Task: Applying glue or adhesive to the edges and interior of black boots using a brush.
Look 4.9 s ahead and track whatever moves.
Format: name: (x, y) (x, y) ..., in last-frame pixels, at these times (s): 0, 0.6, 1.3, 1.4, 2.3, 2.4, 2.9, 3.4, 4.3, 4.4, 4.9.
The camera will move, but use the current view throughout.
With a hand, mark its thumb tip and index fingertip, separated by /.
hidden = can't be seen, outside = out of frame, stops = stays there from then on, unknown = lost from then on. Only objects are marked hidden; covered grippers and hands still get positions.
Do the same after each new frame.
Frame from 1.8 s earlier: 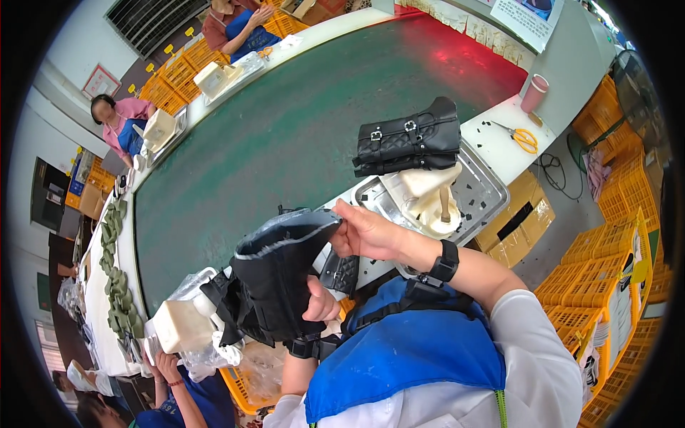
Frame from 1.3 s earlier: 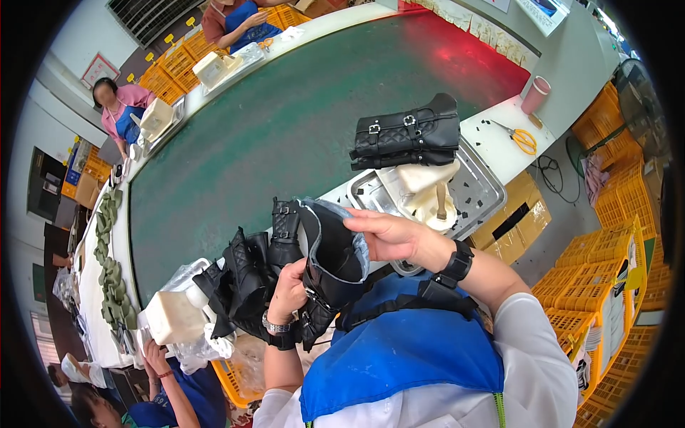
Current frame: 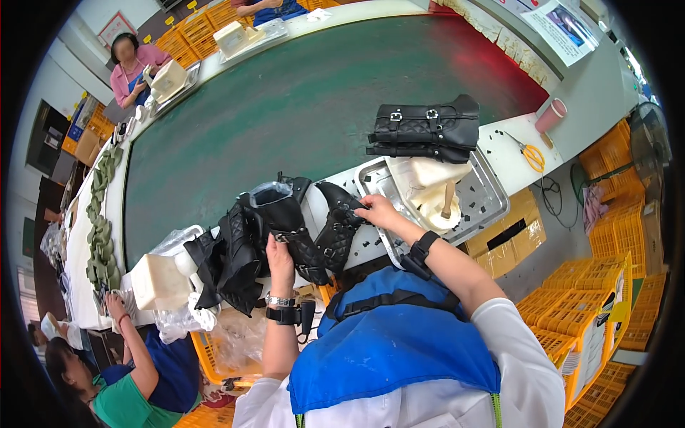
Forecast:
black buckled boot upper: (287, 230) (339, 223) hidden hidden hidden hidden (321, 249) hidden hidden hidden hidden
black buckled boot upper: (338, 225) (389, 223) (347, 238) (349, 237) (363, 219) (357, 223) (358, 226) (331, 235) (369, 222) (369, 222) (346, 218)
left hand: (279, 234)/(285, 222) (330, 233)/(322, 224) (350, 264)/(347, 238) (352, 264)/(348, 239) (361, 247)/(352, 234) (364, 248)/(350, 234) (366, 253)/(349, 245) (341, 256)/(327, 242) (351, 225)/(346, 212) (353, 225)/(347, 212) (300, 213)/(312, 202)
right hand: (355, 211)/(360, 205) (426, 242)/(431, 234) (369, 226)/(373, 198) (369, 224)/(378, 199) (367, 169)/(369, 148) (351, 180)/(350, 141) (329, 154)/(314, 121) (346, 142)/(341, 125) (353, 207)/(380, 182) (352, 202)/(378, 180) (345, 224)/(361, 191)

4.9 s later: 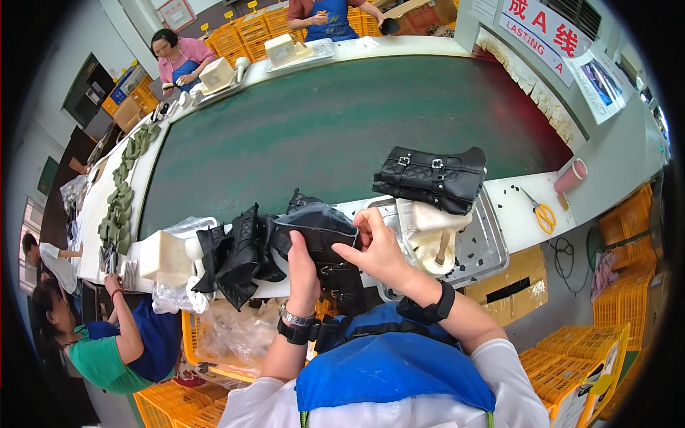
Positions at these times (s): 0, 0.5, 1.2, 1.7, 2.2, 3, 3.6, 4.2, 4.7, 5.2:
black buckled boot upper: (302, 201) (302, 201) (302, 201) (298, 216) (266, 190) (121, 339) (166, 296) (202, 230) (418, 232) (450, 249)
wooden-handled glue brush: (443, 246) (443, 246) (443, 246) (443, 246) (443, 246) hidden hidden hidden (441, 242) (457, 253)
left hand: (300, 230)/(315, 223) (335, 237)/(316, 221) (338, 250)/(328, 227) (302, 226)/(286, 208) (278, 192)/(238, 179) (281, 254)/(309, 246) (333, 275)/(285, 233) (338, 276)/(318, 229) (345, 262)/(338, 234) (348, 275)/(342, 242)
right hand: (336, 249)/(357, 223) (341, 253)/(359, 225) (431, 259)/(440, 273) (435, 262)/(441, 273) (433, 267)/(439, 272) (324, 282)/(306, 269) (329, 250)/(328, 237) (431, 241)/(423, 229) (436, 255)/(446, 243) (455, 251)/(457, 251)

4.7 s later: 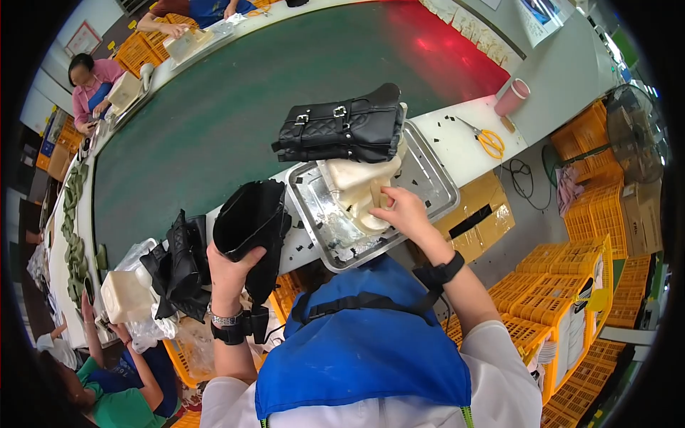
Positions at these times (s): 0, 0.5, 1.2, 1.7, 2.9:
black buckled boot upper: (254, 230) (272, 238) (309, 233) (326, 244) (330, 253)
wooden-handled glue brush: (377, 195) (397, 202) (417, 200) (383, 206) (377, 194)
left hand: (265, 250)/(250, 222) (276, 262)/(263, 227) (296, 265)/(297, 226) (320, 274)/(326, 231) (326, 281)/(317, 236)
right hand: (374, 210)/(382, 194) (394, 201)/(396, 200) (419, 194)/(412, 193) (373, 211)/(369, 202) (369, 198)/(369, 195)

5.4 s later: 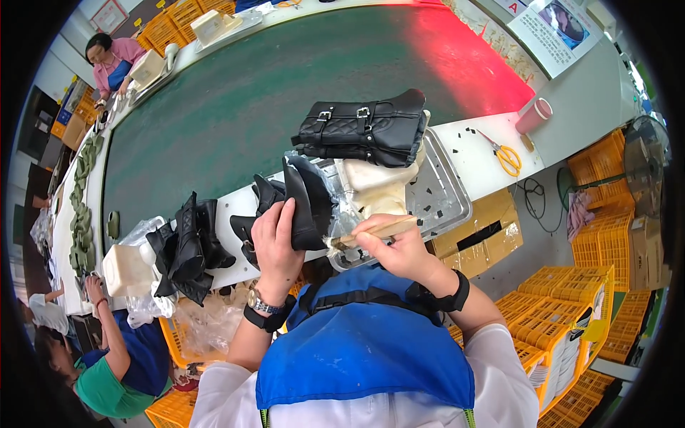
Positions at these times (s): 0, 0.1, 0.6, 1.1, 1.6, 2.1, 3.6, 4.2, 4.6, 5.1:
black buckled boot upper: (305, 205) (304, 205) (315, 216) (299, 237) (324, 250) (329, 253) (253, 220) (215, 202) (225, 196) (245, 213)
wooden-handled glue brush: (375, 232) (375, 228) (376, 214) (414, 173) (334, 193) (353, 198) (426, 184) (429, 201) (424, 206) (420, 208)
left hand: (298, 232)/(289, 200) (295, 230)/(287, 200) (309, 244)/(302, 207) (281, 239)/(293, 226) (295, 225)/(315, 225) (293, 231)/(321, 227) (218, 218)/(256, 205) (234, 217)/(200, 200) (245, 202)/(213, 190) (262, 211)/(226, 206)
right hand: (359, 239)/(357, 239) (364, 232)/(361, 233) (367, 216)/(368, 209) (414, 166)/(402, 168) (321, 200)/(322, 199) (341, 206)/(356, 208) (406, 183)/(400, 181) (421, 195)/(416, 196) (415, 200)/(411, 202) (411, 204)/(408, 204)

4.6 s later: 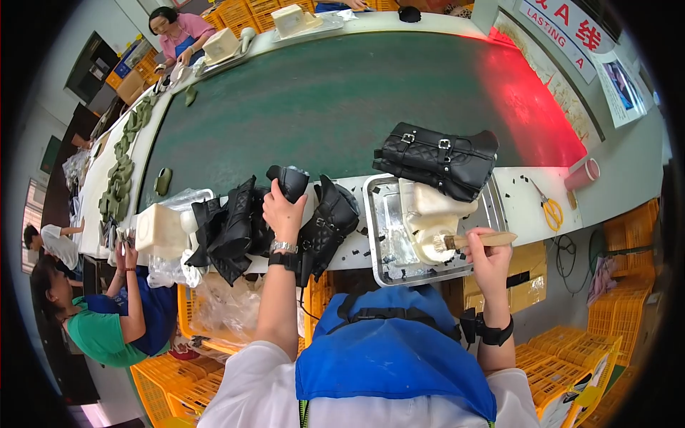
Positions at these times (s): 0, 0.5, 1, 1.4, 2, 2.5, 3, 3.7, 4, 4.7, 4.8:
black buckled boot upper: (286, 187) (300, 209) (294, 218) stops
wooden-handled glue brush: (477, 241) (472, 242) (464, 236) (447, 239) hidden hidden hidden hidden hidden hidden hidden
left hand: (304, 198)/(276, 179) (318, 211)/(284, 197) (322, 242)/(317, 228) (375, 270)/(362, 275) (343, 238)/(368, 232) (323, 210)/(338, 203) (310, 180)/(350, 171) (343, 251)/(341, 213) (282, 188)/(319, 176) (221, 233)/(201, 218) (235, 240)/(214, 218)
right hand: (471, 234)/(467, 235) (467, 236)/(463, 236) (456, 235)/(458, 234) (447, 249)/(452, 243) (324, 291)/(334, 274) (331, 204)/(331, 235) (291, 224)/(286, 208) (313, 210)/(290, 208) (287, 242)/(272, 214) (382, 242)/(398, 257) (383, 243)/(398, 258)

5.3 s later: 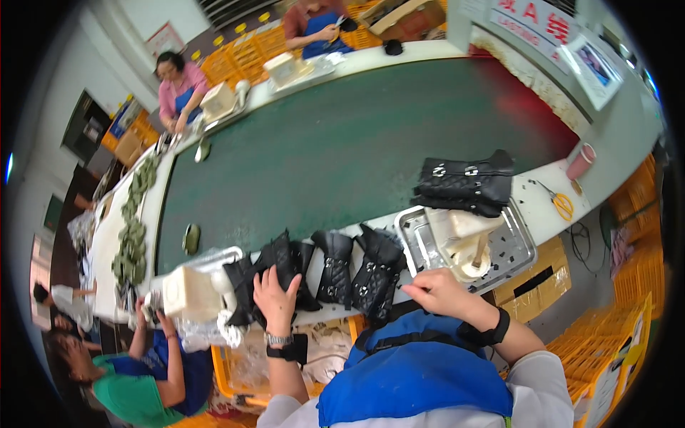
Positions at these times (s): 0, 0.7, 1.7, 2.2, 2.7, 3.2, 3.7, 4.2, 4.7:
black buckled boot upper: (276, 270) (278, 264) (525, 279) (556, 300) (565, 302) (572, 299) (566, 321) (560, 324) (541, 315)
left hand: (298, 278)/(273, 267) (304, 306)/(258, 268) (526, 306)/(539, 273) (554, 335)/(581, 281) (570, 325)/(589, 287) (581, 315)/(587, 294) (565, 342)/(577, 314) (553, 350)/(569, 325) (553, 347)/(571, 287)
right hand: (405, 290)/(421, 294) (396, 302)/(397, 291) (539, 315)/(542, 285) (560, 315)/(583, 287) (566, 319)/(597, 281) (604, 301)/(608, 281) (599, 305)/(599, 289) (595, 308)/(598, 294) (582, 277)/(575, 268)

